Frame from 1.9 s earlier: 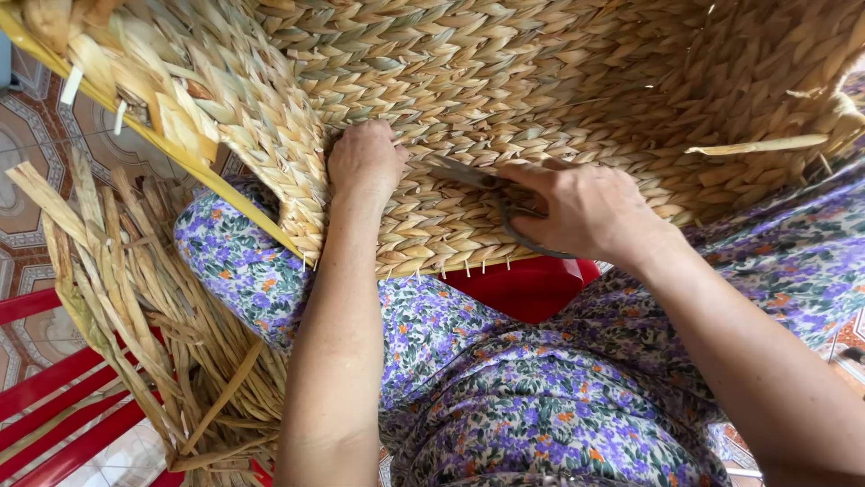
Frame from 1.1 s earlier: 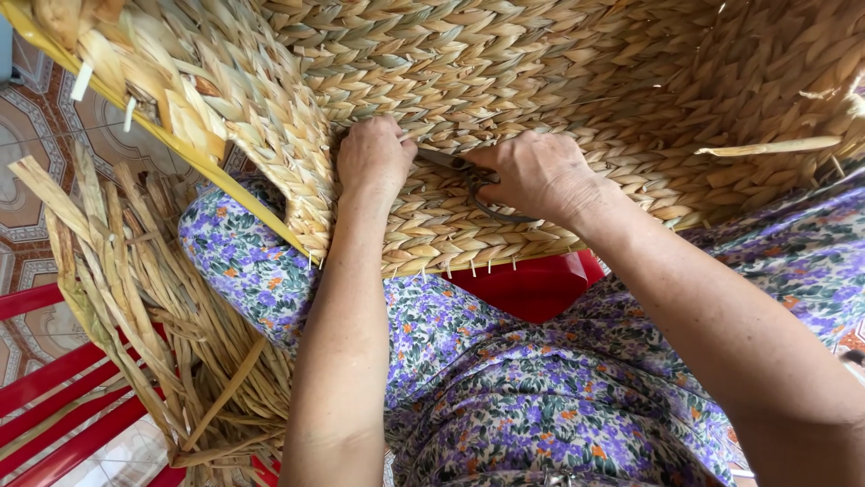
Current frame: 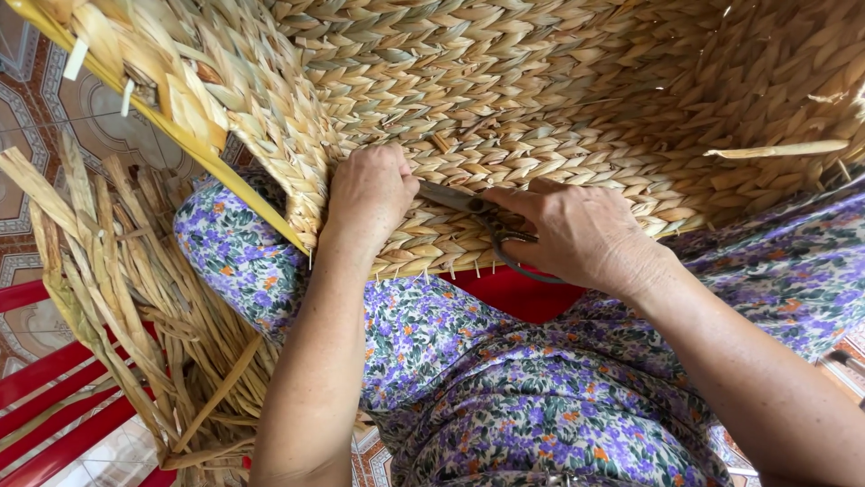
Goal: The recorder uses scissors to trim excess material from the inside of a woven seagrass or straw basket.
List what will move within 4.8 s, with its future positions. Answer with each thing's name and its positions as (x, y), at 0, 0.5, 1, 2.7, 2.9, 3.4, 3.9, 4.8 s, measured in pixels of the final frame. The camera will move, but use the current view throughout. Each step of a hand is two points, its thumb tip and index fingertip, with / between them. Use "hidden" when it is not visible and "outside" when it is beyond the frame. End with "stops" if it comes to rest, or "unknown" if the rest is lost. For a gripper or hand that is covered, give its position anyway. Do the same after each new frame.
woven seagrass basket: (480, 92) (475, 94) (476, 92) (479, 79) (469, 58) (494, 18) (470, 51) (383, 25)
metal scissors: (480, 207) (505, 235) (525, 214) hidden outside outside (664, 165) (577, 181)
left hand: (414, 184)/(405, 183) (400, 157)/(398, 159) (437, 180)/(447, 175) (403, 235)/(432, 234) (394, 211)/(409, 209) (324, 118)/(334, 133) (228, 85)/(201, 97) (9, 85)/(12, 74)
right hand: (501, 249)/(489, 185) (526, 275)/(506, 216) (543, 259)/(520, 188) unknown

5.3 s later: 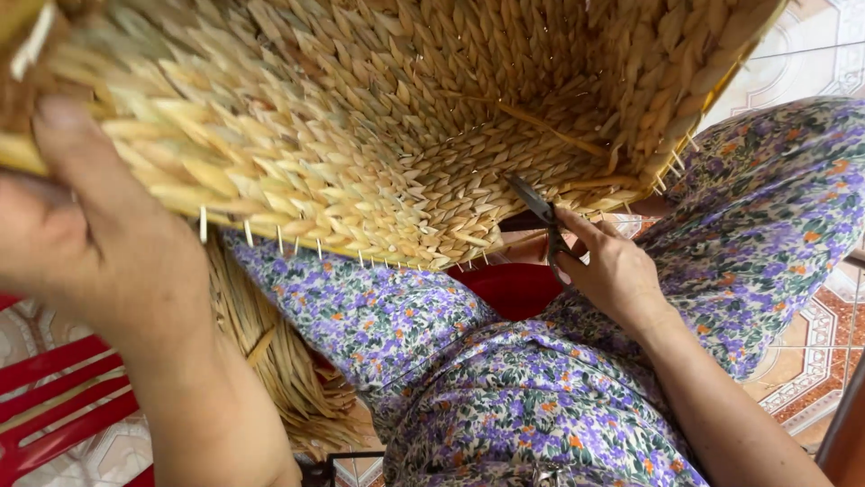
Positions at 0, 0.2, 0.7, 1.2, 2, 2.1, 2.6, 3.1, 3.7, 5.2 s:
woven seagrass basket: (412, 101) (418, 98) (393, 90) (358, 79) (373, 77) (374, 80) (389, 98) (392, 104) (397, 111) (409, 111)
metal scissors: (549, 216) (549, 222) (549, 220) (549, 221) (422, 198) (419, 199) (505, 215) (520, 248) (475, 257) (520, 265)
left hand: (54, 117)/(84, 123) (88, 114)/(29, 91) (407, 139)/(404, 139) (399, 158)/(387, 144) (386, 129)/(378, 133) (387, 128)/(380, 131) (408, 139)/(402, 147) (428, 222)/(422, 214) (432, 220)/(429, 214) (467, 225)/(461, 227)
right hand: (562, 260)/(563, 207) (557, 261)/(560, 207) (553, 259)/(558, 207) (547, 264)/(556, 208) (427, 222)/(428, 192) (422, 221)/(424, 196) (500, 249)/(508, 204) (533, 295)/(530, 230) (490, 298)/(482, 238) (534, 313)/(525, 243)

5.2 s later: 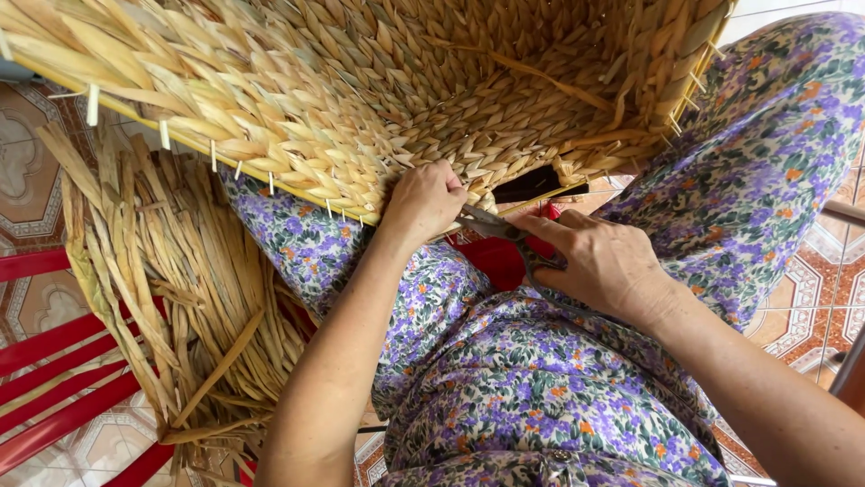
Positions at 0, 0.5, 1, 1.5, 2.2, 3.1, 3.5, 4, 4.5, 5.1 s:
metal scissors: (516, 235) (520, 240) (556, 243) (537, 246) (480, 243) (546, 232) (541, 230) (540, 228) (548, 219) (546, 216)
left hand: (461, 196)/(455, 199) (465, 189)/(454, 195) (474, 229)/(461, 217) (460, 187)/(457, 190) (435, 153)/(435, 141) (466, 179)/(461, 184) (476, 177)/(472, 183) (466, 157)/(463, 164) (468, 178)/(467, 175) (458, 174)/(460, 163)
right hand: (530, 285)/(522, 212) (544, 276)/(528, 221) (571, 288)/(558, 224) (559, 284)/(540, 226) (507, 279)/(482, 230) (560, 286)/(553, 209) (552, 280)/(546, 207) (551, 275)/(548, 207) (559, 274)/(559, 199) (556, 277)/(557, 201)

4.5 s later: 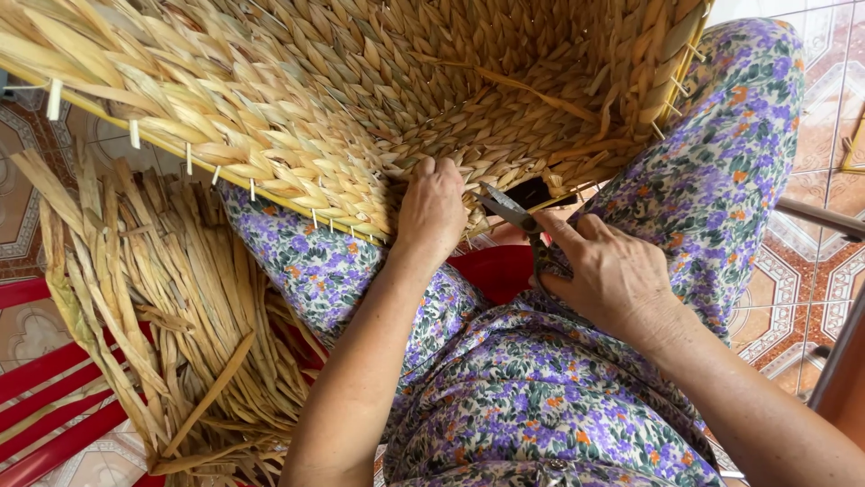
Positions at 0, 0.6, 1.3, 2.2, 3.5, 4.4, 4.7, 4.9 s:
metal scissors: (530, 225) (527, 222) (519, 236) (502, 230) (470, 226) (519, 216) (514, 206) (512, 207)
left hand: (452, 188)/(451, 185) (442, 184)/(444, 173) (428, 166)/(430, 174) (443, 192)/(439, 196) (412, 182)/(410, 180) (431, 163)/(433, 151) (445, 170)/(441, 173) (458, 171)/(445, 173)
right hand: (543, 278)/(539, 205) (540, 281)/(538, 206) (537, 288)/(530, 217) (515, 273)/(515, 211) (480, 264)/(470, 207) (523, 271)/(528, 204) (522, 257)/(527, 190) (521, 256)/(523, 190)

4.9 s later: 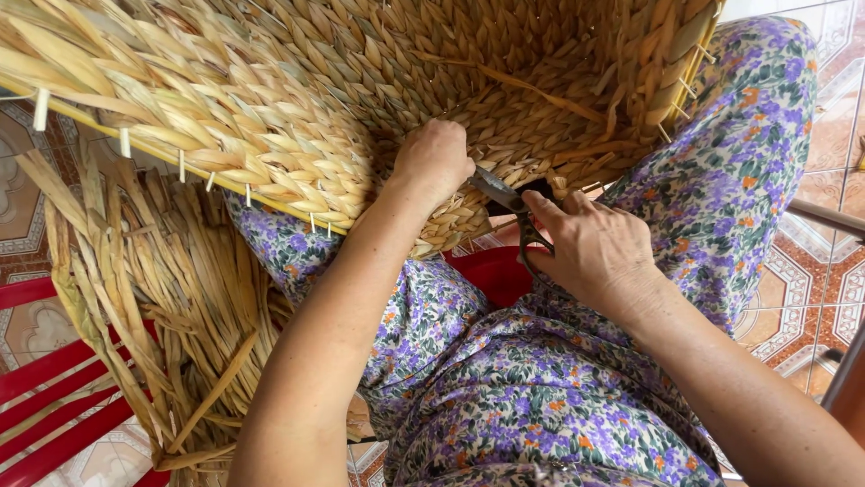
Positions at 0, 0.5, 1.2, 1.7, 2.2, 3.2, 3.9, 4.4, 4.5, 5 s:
metal scissors: (520, 206) (528, 212) (493, 200) (492, 205) (483, 198) (545, 199) (520, 199) (527, 211) (540, 204) (497, 182)
left hand: (466, 169)/(454, 170) (455, 164)/(443, 158) (452, 162)/(445, 159) (428, 149)/(425, 152) (437, 155)/(431, 154) (481, 143)/(489, 147) (466, 141)/(470, 144) (441, 88)/(431, 78) (441, 107)/(442, 101) (442, 139)/(436, 133)
right hand: (530, 255)/(532, 189) (540, 259)/(538, 199) (508, 243)/(506, 184) (510, 241)/(494, 184) (517, 227)/(483, 182) (552, 242)/(554, 184) (524, 240)/(525, 178) (533, 260)/(533, 193) (541, 261)/(546, 187) (506, 232)/(502, 164)

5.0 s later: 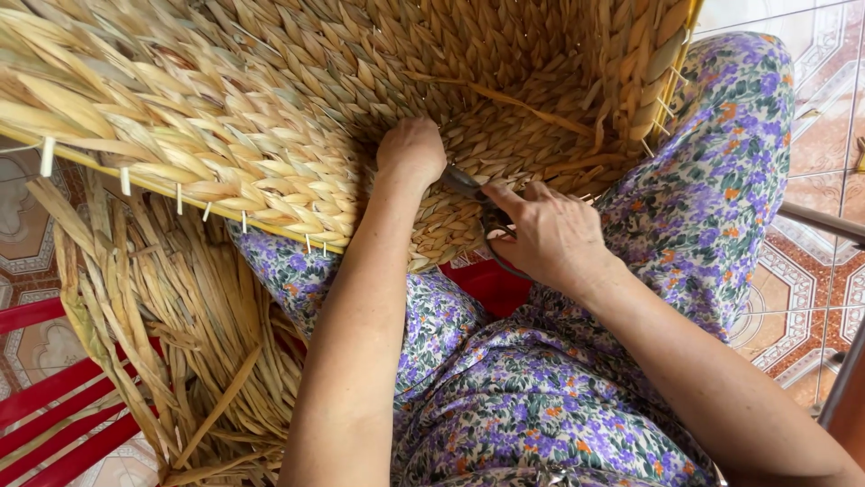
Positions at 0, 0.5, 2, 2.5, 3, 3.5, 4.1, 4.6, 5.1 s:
metal scissors: (482, 195) (523, 194) (562, 207) (552, 199) (552, 231) (476, 193) (472, 184) (463, 184) (464, 184)
left hand: (431, 153)/(425, 148) (421, 152)/(413, 148) (483, 169)/(482, 152) (506, 156)/(499, 154) (419, 117)/(413, 121) (408, 131)/(410, 138) (409, 151)/(398, 140) (422, 150)/(413, 150) (422, 145)/(418, 149)
right hand: (493, 242)/(487, 178) (525, 237)/(523, 178) (571, 273)/(578, 193) (563, 251)/(571, 184) (562, 297)/(566, 217) (489, 233)/(485, 177) (483, 223)/(475, 169) (490, 196)/(498, 202) (485, 212)/(489, 199)

